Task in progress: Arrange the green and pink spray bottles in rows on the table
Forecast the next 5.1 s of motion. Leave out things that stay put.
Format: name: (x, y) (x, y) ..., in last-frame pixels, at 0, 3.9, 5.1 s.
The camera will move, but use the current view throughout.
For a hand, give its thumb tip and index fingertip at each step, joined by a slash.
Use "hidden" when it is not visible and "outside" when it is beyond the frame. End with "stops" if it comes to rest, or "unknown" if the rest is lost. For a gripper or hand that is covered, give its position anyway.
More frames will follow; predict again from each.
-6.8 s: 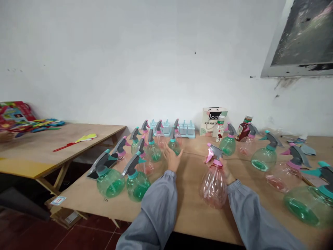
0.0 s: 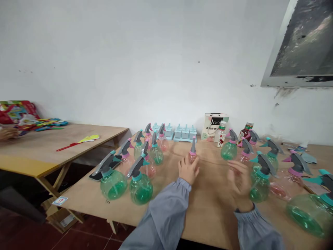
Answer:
pink spray bottle: (193, 157) (280, 212) (280, 212)
green spray bottle: (141, 186) (181, 178) hidden
pink spray bottle: (148, 167) (148, 167) (167, 164)
left hand: (196, 168)/(197, 157) (185, 185)/(175, 168) (173, 165)/(165, 158)
right hand: (217, 163)/(220, 156) (245, 213)/(247, 202) unknown

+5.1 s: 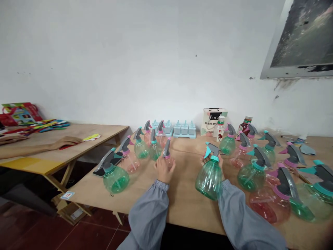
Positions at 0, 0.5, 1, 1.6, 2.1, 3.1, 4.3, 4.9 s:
green spray bottle: hidden hidden (210, 182) (206, 181) (208, 165) (209, 141) stops
pink spray bottle: (166, 160) (167, 160) (167, 160) (167, 160) (167, 160) (169, 164) (182, 173) (185, 169)
left hand: (172, 160)/(164, 154) (173, 161)/(166, 155) (173, 161)/(165, 155) (173, 161)/(165, 155) (173, 162)/(165, 156) (173, 163)/(166, 154) (179, 156)/(184, 153) (179, 154)/(181, 150)

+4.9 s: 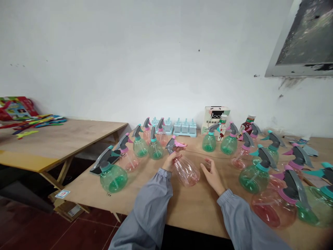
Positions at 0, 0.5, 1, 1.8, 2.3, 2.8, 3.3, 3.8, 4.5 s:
pink spray bottle: (186, 169) (186, 168) (193, 168) (216, 156) stops
green spray bottle: (156, 149) (156, 149) (156, 149) (166, 156) (175, 162) (177, 170) (180, 170) (179, 173) (189, 173)
left hand: (180, 154)/(182, 149) (182, 153)/(180, 149) (190, 157)/(185, 144) (171, 149)/(164, 138) (173, 150)/(169, 147) (173, 146)/(175, 145) (174, 149)/(174, 146) (175, 151)/(177, 148) (189, 155)/(187, 147)
right hand: (201, 164)/(205, 160) (203, 163)/(204, 160) (188, 177)/(195, 160) (208, 159)/(220, 153) (210, 159)/(224, 150) (213, 159)/(222, 151) (212, 159)/(220, 152) (213, 160)/(219, 153) (202, 169)/(202, 161)

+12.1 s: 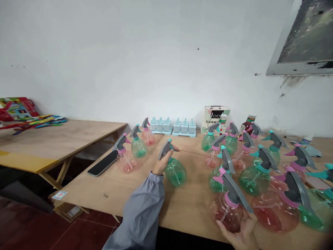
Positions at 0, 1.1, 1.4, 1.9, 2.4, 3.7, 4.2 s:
green spray bottle: (175, 169) (196, 140) stops
pink spray bottle: (125, 160) (125, 160) (125, 160) (132, 162) (152, 164) (171, 180) (171, 177)
left hand: (175, 148)/(176, 151) (202, 140)/(193, 134) (180, 140)/(171, 133) (132, 152)/(125, 142) (152, 151)/(149, 143) (158, 143)/(169, 148) (159, 145)/(165, 146)

